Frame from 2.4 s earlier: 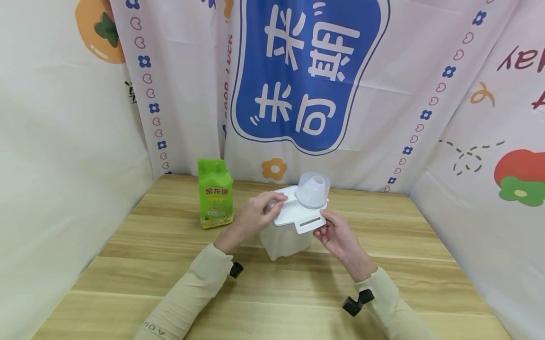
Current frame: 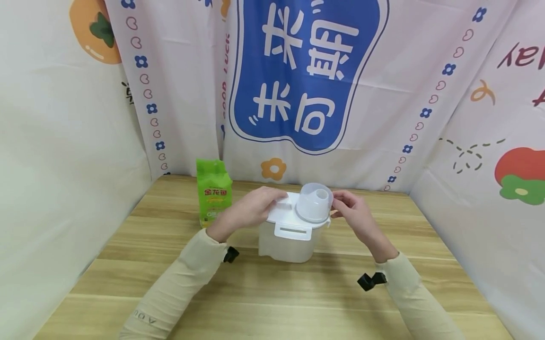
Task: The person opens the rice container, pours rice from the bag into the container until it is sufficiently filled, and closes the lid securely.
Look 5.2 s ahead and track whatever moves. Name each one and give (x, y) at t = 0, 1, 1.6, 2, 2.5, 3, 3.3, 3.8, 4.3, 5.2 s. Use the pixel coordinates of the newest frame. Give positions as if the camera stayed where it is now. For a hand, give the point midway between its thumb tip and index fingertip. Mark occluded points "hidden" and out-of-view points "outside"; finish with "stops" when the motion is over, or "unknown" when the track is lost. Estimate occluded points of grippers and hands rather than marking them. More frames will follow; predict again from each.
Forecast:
white lid with clear cup: (301, 210) (295, 206) (289, 203) (289, 203) (288, 203) (290, 205) (290, 205) (293, 207) (291, 206) (288, 206)
left hand: (274, 199) (273, 187) (270, 184) (275, 188) (275, 188) (274, 188) (274, 187) (277, 192) (258, 189) (244, 195)
right hand: (321, 198) (315, 213) (308, 215) (308, 215) (308, 215) (310, 216) (310, 215) (313, 211) (314, 209) (308, 194)

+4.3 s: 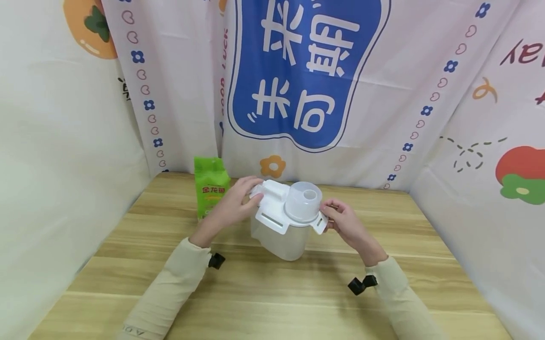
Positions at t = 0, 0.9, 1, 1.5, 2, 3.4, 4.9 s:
white lid with clear cup: (290, 205) (287, 205) (287, 205) (286, 205) (285, 204) (286, 194) (330, 188)
left hand: (256, 188) (243, 194) (243, 194) (259, 210) stops
right hand: (313, 208) (307, 192) (305, 193) (296, 196) (289, 200) (292, 180) (340, 175)

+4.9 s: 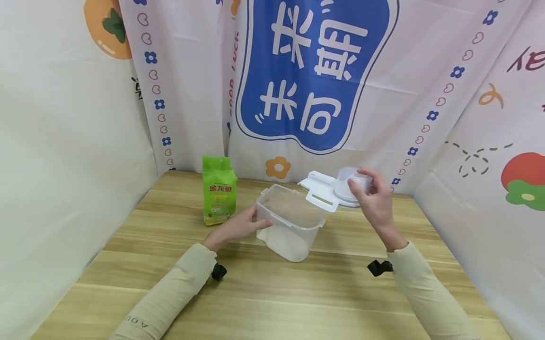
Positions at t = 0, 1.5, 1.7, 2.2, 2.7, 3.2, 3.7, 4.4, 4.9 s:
white lid with clear cup: (336, 189) (370, 210) (373, 214) (372, 218) (374, 219) (372, 218) stops
left hand: (262, 208) (262, 209) (262, 209) (262, 209) (261, 209) (261, 208) (262, 209) (260, 209) (251, 216)
right hand: (346, 176) (375, 197) (377, 200) (379, 206) (380, 210) (379, 215) (384, 213) (355, 207) (334, 213)

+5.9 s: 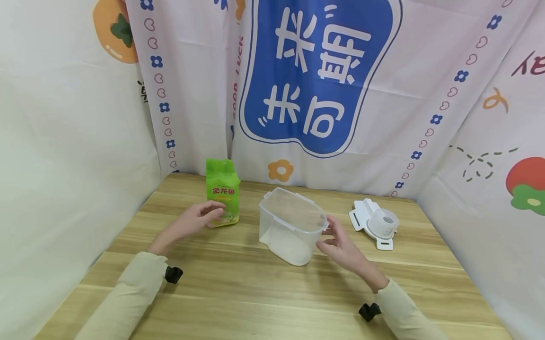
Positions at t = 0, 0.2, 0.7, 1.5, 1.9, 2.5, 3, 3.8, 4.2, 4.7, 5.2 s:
green rice bag: (222, 193) (222, 193) (222, 193) (222, 193) (222, 193) (223, 193) (224, 191) (222, 176) (226, 161) (226, 149) (244, 149)
left hand: (217, 209) (211, 205) (199, 196) (199, 184) (213, 194) (219, 208) (219, 208) (223, 196) (222, 184) (219, 172) (222, 167)
right hand: (311, 228) (309, 228) (305, 224) (304, 224) (302, 224) (299, 222) (298, 222) (300, 223) (301, 223) stops

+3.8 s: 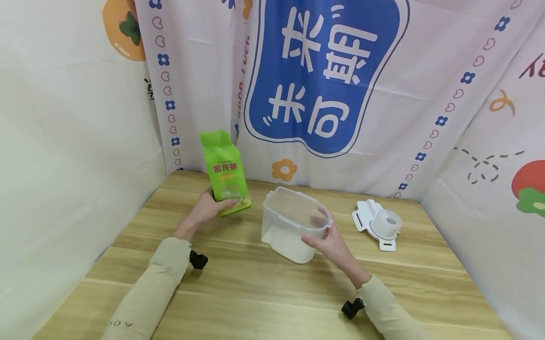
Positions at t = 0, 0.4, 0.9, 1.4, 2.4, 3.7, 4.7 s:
green rice bag: (227, 174) (231, 159) (231, 147) (249, 148) (272, 165) (283, 189) (288, 192)
left hand: (227, 194) (226, 182) (224, 170) (227, 165) (238, 166) (246, 172) (257, 173)

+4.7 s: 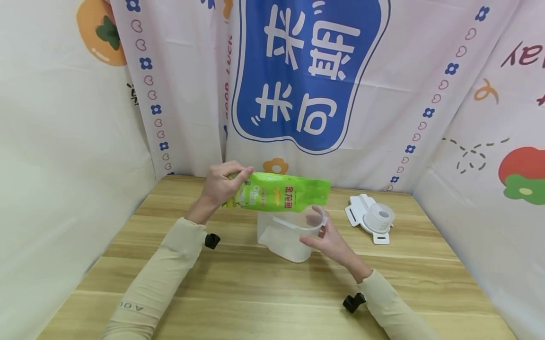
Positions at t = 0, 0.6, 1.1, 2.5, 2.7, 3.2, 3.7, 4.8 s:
left hand: (244, 175) (247, 174) (250, 171) (252, 168) (252, 167) (253, 166) (255, 166) (258, 165)

